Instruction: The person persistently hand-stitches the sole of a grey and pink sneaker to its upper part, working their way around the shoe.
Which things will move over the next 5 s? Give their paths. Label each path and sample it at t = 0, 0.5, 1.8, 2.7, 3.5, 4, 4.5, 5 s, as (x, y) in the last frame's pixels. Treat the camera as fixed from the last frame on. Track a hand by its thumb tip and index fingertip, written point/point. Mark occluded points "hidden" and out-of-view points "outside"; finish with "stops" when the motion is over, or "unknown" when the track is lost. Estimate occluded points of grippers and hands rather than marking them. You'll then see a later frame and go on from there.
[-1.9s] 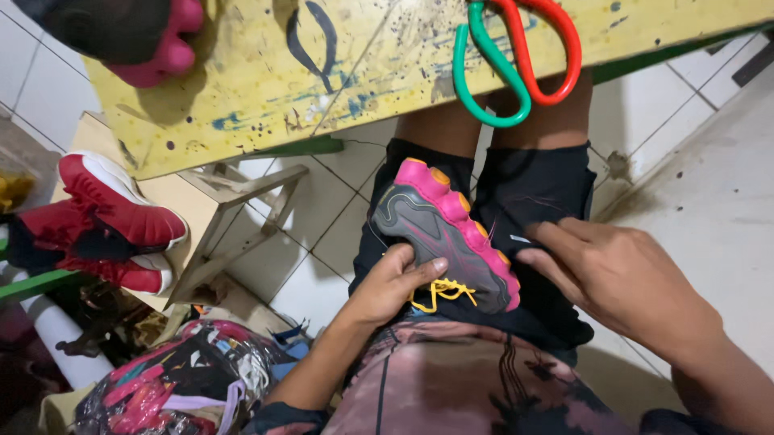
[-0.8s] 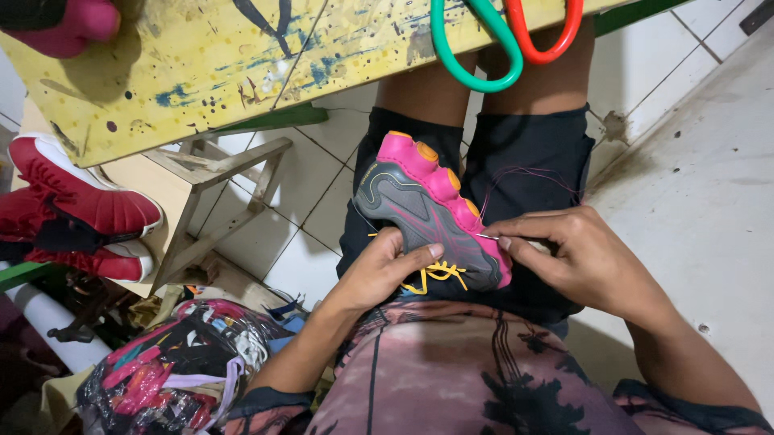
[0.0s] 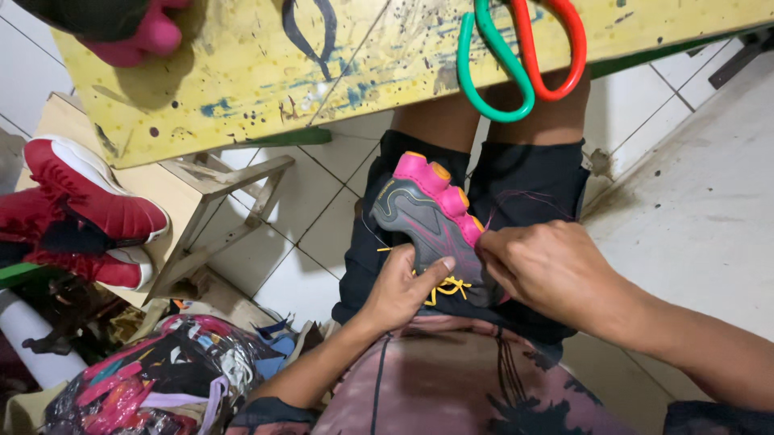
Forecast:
grey and pink sneaker with yellow laces: (435, 230) (438, 231) (440, 239) (451, 232) stops
stitching awl: hidden hidden hidden (539, 232) (577, 271) (564, 257) (553, 244) (542, 254)
pink sewing thread: (526, 193) (526, 193) (526, 193) (515, 231) (526, 229) (544, 206) (529, 262) (564, 232)
left hand: (457, 259)/(459, 267) (416, 245)/(414, 246) (418, 245)/(428, 241) (438, 250)/(435, 269) (427, 229)/(444, 238) (439, 246)/(446, 262) (435, 252)/(448, 260) (436, 241)/(449, 248)
right hand: (487, 259)/(498, 260) (484, 258)/(498, 256) (496, 271)/(496, 267) (564, 234)/(569, 222) (534, 287)/(531, 195) (514, 237)/(505, 218) (594, 282)/(593, 296) (493, 274)/(507, 251)

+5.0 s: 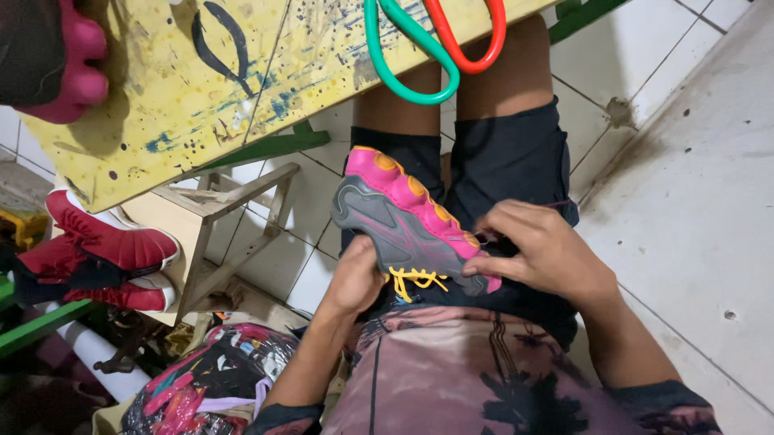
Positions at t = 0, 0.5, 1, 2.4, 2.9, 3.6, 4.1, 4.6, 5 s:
stitching awl: (510, 237) (500, 248) hidden (567, 209) (509, 264) (504, 262) hidden hidden hidden
pink sewing thread: (544, 207) (545, 206) (563, 207) (503, 188) (507, 181) stops
left hand: (404, 237)/(417, 242) (372, 228)/(386, 222) (423, 253)/(431, 254) (434, 261)/(441, 258) (428, 261)/(435, 244) (428, 259)/(435, 240) (438, 257)/(434, 238) (419, 265)/(428, 251) (386, 274)/(381, 277)
right hand: (465, 263)/(478, 237) (464, 259)/(518, 262) (463, 261)/(460, 237) (545, 193)/(570, 177) (483, 256)/(469, 247) (486, 257)/(470, 249) (470, 258)/(478, 260) (454, 259)/(464, 255) (482, 269)/(461, 239)

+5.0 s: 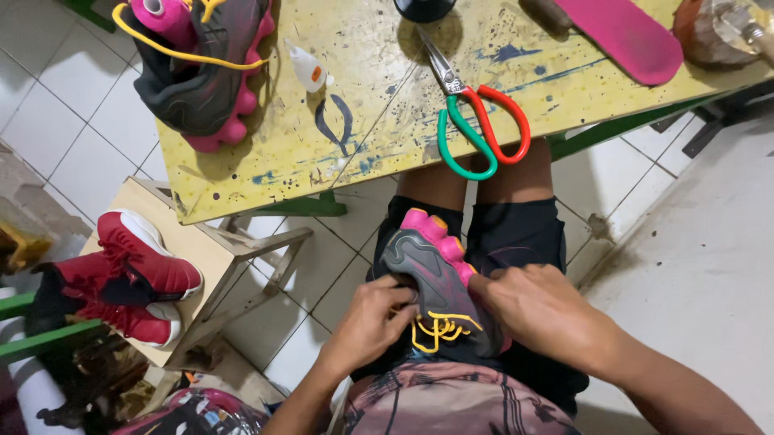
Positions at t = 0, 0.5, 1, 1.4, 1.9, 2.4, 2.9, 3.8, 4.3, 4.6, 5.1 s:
stitching awl: hidden hidden hidden hidden hidden hidden hidden (540, 294) (509, 274) (547, 270) (609, 263)
pink sewing thread: (510, 250) (510, 250) (510, 250) (510, 250) (510, 250) (510, 250) (516, 249) (512, 246) (511, 246) (516, 245) (532, 272)
left hand: (418, 307)/(411, 311) (394, 280)/(406, 271) (418, 287)/(436, 284) (433, 289)/(446, 287) (441, 295)/(454, 296) (449, 304)/(460, 306) (438, 290)/(434, 307) (408, 284)/(416, 306) (413, 287)/(416, 310) (419, 289)/(418, 314) (414, 287)/(412, 315)
right hand: (498, 314)/(480, 288) (497, 312)/(473, 287) (484, 312)/(483, 302) (505, 316)/(488, 298) (511, 327)/(493, 296) (498, 300)/(521, 307) (533, 294)/(525, 295) (525, 281)/(516, 286) (515, 286)/(505, 281) (495, 282)/(478, 263) (587, 244)/(592, 251)

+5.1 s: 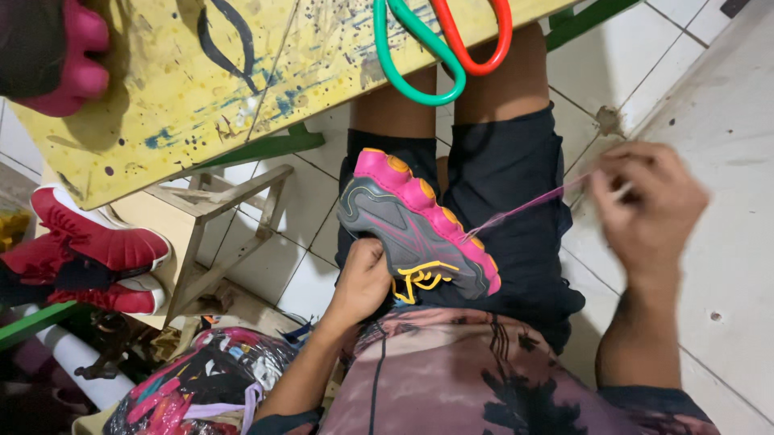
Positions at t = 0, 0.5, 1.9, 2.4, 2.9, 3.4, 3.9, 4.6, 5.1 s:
grey and pink sneaker with yellow laces: (416, 227) (413, 223) (417, 227) (408, 225) (406, 221) (401, 222) (401, 222) (401, 224) (395, 218)
stitching awl: (619, 191) (493, 239) hidden hidden (617, 170) (513, 268) (506, 263) hidden hidden
pink sewing thread: (526, 205) (489, 237) (548, 217) (552, 203) (523, 180) (513, 180) stops
left hand: (389, 241)/(390, 271) (387, 240)/(401, 221) (415, 264)/(397, 282) (412, 261)/(401, 278) (407, 253)/(425, 246) (407, 260)/(423, 263) (407, 258)/(427, 252) (409, 254)/(429, 245) (406, 257)/(416, 258)
right hand: (593, 168)/(599, 177) (466, 253)/(500, 240) (475, 256)/(488, 249) (461, 245)/(465, 242) (604, 162)/(631, 152) (487, 255)/(470, 238) (481, 250)/(466, 238) (477, 244)/(477, 247) (449, 247)/(449, 245)

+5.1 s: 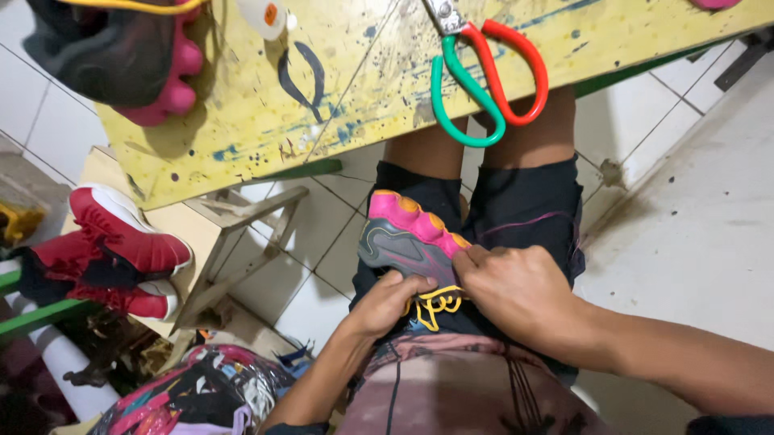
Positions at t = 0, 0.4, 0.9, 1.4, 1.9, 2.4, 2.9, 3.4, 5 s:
pink sewing thread: (526, 220) (526, 220) (526, 220) (526, 220) (526, 220) (526, 220) (526, 220) (523, 229) (554, 212)
left hand: (428, 285)/(438, 287) (385, 252)/(404, 249) (423, 270)/(437, 260) unknown
right hand: (473, 278)/(473, 276) (489, 277)/(475, 266) (488, 281)/(475, 266) (503, 284)/(482, 266) (505, 289)/(488, 268) (510, 293)/(481, 265) (515, 284)/(493, 266) (554, 252)/(554, 234) (494, 246)/(491, 255)

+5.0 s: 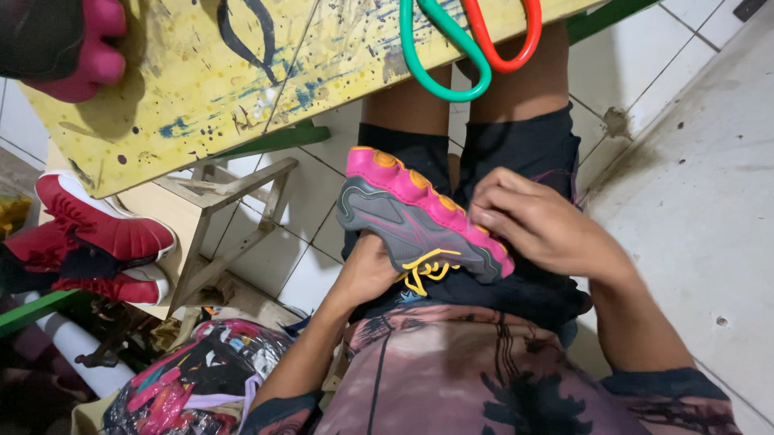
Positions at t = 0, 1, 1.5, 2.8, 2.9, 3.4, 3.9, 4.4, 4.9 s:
stitching awl: hidden (721, 226) (538, 202) (484, 211) (481, 210) (478, 210) (465, 223) hidden hidden
pink sewing thread: (550, 175) (519, 215) (494, 204) (477, 205) (474, 205) (461, 213) (461, 226) (494, 216) hidden
right hand: (482, 219)/(480, 228) (735, 165)/(732, 134) (506, 215)/(499, 202) (489, 218)/(474, 205) (482, 220)/(469, 203) (465, 210)/(452, 204) (476, 227)/(459, 232) (517, 205)/(519, 195) unknown

